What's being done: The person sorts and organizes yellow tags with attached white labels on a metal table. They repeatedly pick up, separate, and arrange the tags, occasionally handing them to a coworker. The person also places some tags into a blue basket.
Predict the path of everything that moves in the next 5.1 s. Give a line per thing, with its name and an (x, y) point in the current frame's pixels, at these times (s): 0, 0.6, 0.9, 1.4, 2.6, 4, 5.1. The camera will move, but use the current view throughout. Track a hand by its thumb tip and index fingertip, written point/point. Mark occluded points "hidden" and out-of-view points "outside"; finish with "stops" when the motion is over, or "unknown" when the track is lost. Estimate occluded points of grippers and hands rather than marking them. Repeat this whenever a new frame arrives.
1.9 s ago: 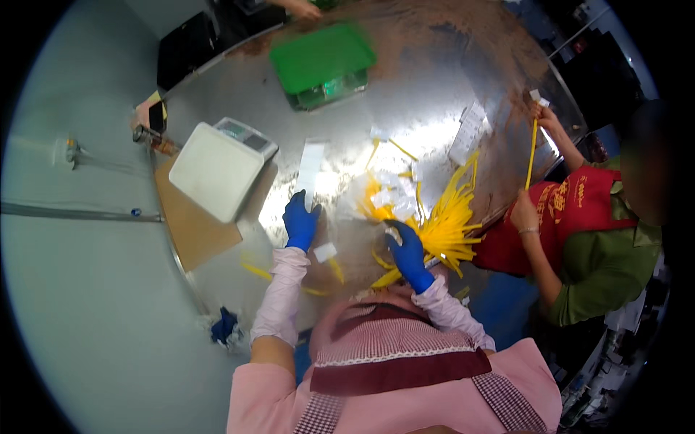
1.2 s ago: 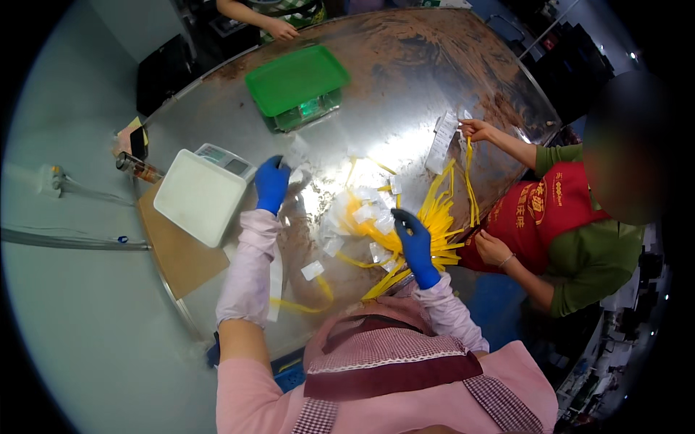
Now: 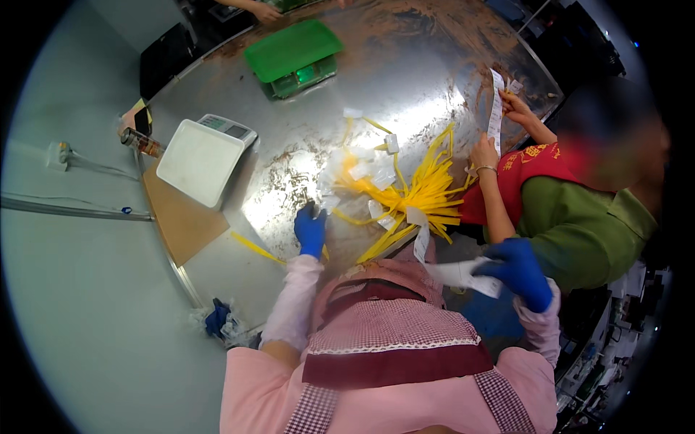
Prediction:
long white label strip: (454, 273) (384, 261) (394, 234) (453, 187) (415, 223) (345, 224) (381, 239)
bundle of yellow tags: (407, 199) (407, 199) (407, 199) (407, 199) (399, 191) (396, 183) (396, 183)
yellow tag with white label: hidden hidden hidden (316, 231) hidden (309, 232) (298, 228)
left hand: (324, 211)/(314, 201) (332, 214)/(323, 207) (323, 204)/(322, 201) (312, 202)/(312, 199) (311, 214)/(318, 212) (329, 228)/(336, 223) (298, 233)/(305, 232)
right hand: (482, 274)/(483, 266) (372, 254)/(369, 245) (381, 204)/(376, 198) (454, 149)/(448, 149) (414, 163)/(410, 166) (353, 218)/(355, 215) (384, 226)/(385, 227)

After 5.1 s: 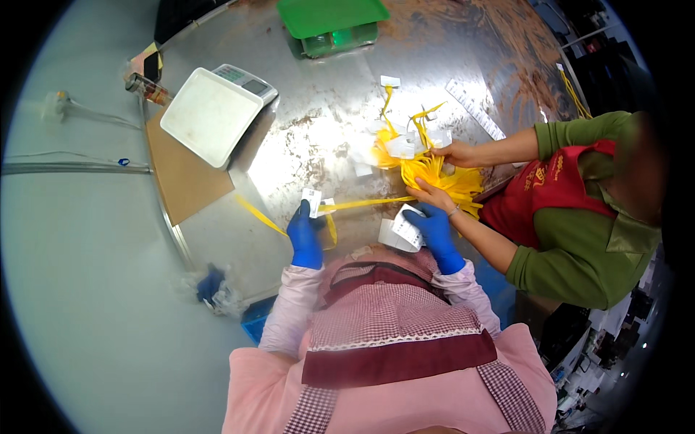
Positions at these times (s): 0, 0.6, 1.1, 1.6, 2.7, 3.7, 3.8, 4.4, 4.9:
long white label strip: (402, 230) (392, 223) (397, 221) (400, 208) (398, 204) (400, 205) (404, 202) (389, 201) (391, 197)
left hand: (309, 206)/(316, 205) (371, 149)/(363, 145) (367, 148)/(365, 143) (371, 169)/(372, 165) (358, 174)/(365, 173) (363, 172)/(365, 171) (364, 173)/(366, 172) (352, 183)/(352, 175) (352, 241)/(350, 239)
right hand: (403, 214)/(403, 215) (399, 213)/(398, 206) (404, 208)/(403, 204) (389, 178)/(395, 180) (376, 168)/(386, 169) (376, 170)/(387, 167) (388, 171)/(396, 171) (381, 161)/(371, 165) (388, 152)/(376, 152)

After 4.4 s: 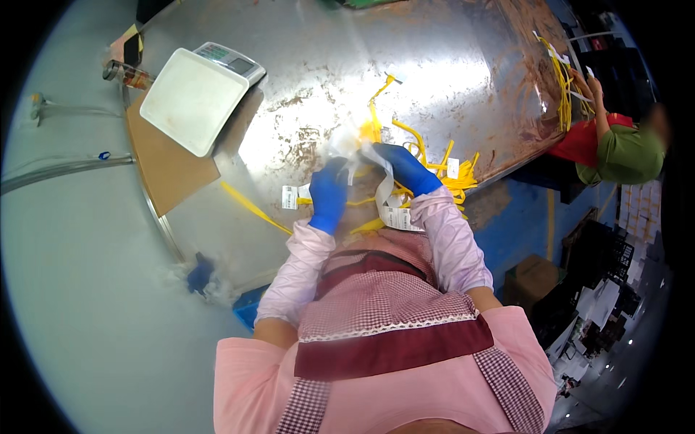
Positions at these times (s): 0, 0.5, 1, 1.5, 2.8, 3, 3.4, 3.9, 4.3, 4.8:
long white label strip: (384, 190) (387, 185) (419, 204) (384, 202) (393, 194) stops
bundle of yellow tags: (432, 176) (417, 181) (417, 170) stops
yellow tag with white label: hidden hidden (350, 163) (345, 171) (284, 165) stops
left hand: (345, 170)/(345, 162) (344, 230)/(343, 227) (359, 166)/(345, 159) (356, 177)/(357, 177) (352, 174)/(361, 174) (354, 175)/(361, 177) (353, 176)/(358, 178) (357, 176)/(364, 174) (354, 175)/(361, 174) (357, 169)/(362, 170)
right hand: (377, 148)/(366, 150) (385, 137)/(372, 136) (424, 179)/(415, 174) (385, 175)/(386, 164) (368, 164)/(377, 163) stops

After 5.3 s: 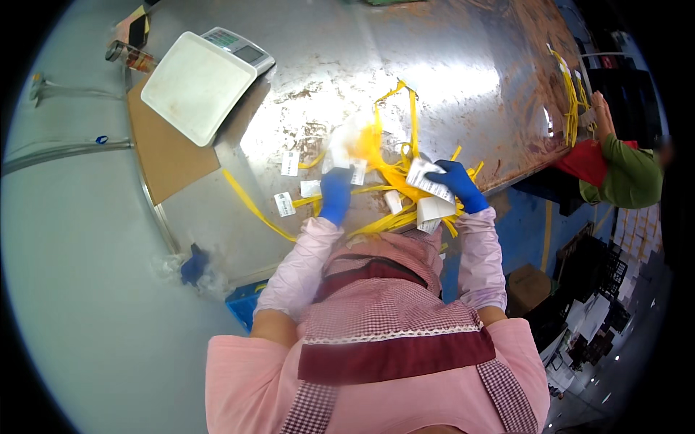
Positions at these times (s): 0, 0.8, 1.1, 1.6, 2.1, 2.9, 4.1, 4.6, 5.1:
long white label strip: (432, 197) (391, 174) (392, 172) (391, 210) (366, 208) (369, 197) (380, 197) stops
yellow tag with white label: (356, 173) (300, 226) (301, 218) hidden hidden hidden hidden hidden hidden
left hand: (352, 169)/(352, 172) (299, 224)/(296, 218) (286, 200)/(271, 206) (330, 162)/(325, 160) (338, 185)/(339, 178) (332, 184)/(335, 185) (337, 189)/(339, 197) (343, 189)/(344, 195) (344, 185)/(341, 194)
right hand: (425, 174)/(427, 170) (385, 157)/(378, 156) (390, 158)/(383, 155) (382, 197)/(380, 184) (348, 196)/(350, 180) (343, 188)/(351, 178) stops

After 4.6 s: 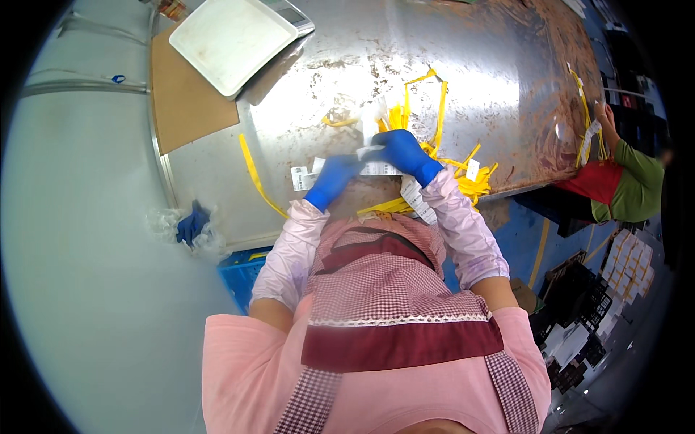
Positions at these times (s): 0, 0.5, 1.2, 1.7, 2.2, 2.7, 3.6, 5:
long white label strip: (400, 177) (402, 177) (414, 195) (393, 180) (398, 174) (389, 175) (395, 169) (411, 154)
left hand: (362, 164)/(361, 171) (364, 160)/(359, 169) (355, 153)/(344, 159) (351, 157)/(346, 156) (348, 158)/(344, 161) (348, 157)/(352, 155) (354, 160)/(361, 158) (341, 165)/(341, 165)
right hand: (365, 158)/(373, 149) (366, 160)/(374, 151) (399, 174)/(400, 164) (364, 153)/(366, 143) (374, 144)/(371, 135) (361, 152)/(366, 151) (365, 150)/(376, 147) (405, 111)/(396, 111)

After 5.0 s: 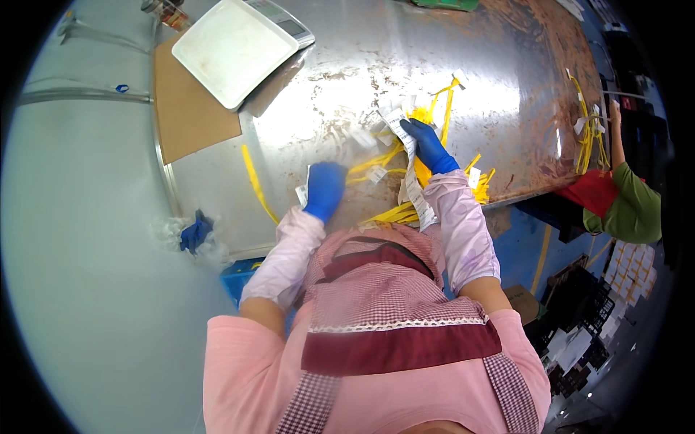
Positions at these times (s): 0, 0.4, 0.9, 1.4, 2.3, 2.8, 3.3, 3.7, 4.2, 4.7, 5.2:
long white label strip: (410, 165) (413, 168) (416, 163) (412, 171) (401, 180) (388, 194) (390, 180) (396, 175) stops
bundle of yellow tags: (426, 168) (424, 171) (408, 182) (415, 193) stops
left hand: (342, 175)/(341, 176) (382, 152)/(380, 133) (354, 208)/(353, 206) (391, 138)/(378, 136) (344, 149)/(341, 146) (349, 153)/(349, 154) (350, 161)/(357, 161) (353, 164)/(359, 164) (355, 167)/(363, 164) (355, 166)/(362, 163) (357, 168)/(361, 170)
right hand: (405, 122)/(396, 122) (406, 123)/(396, 123) (407, 128)/(398, 128) (409, 134)/(399, 133) (393, 148)/(392, 147) (369, 153)/(370, 142) (365, 155)/(376, 154) stops

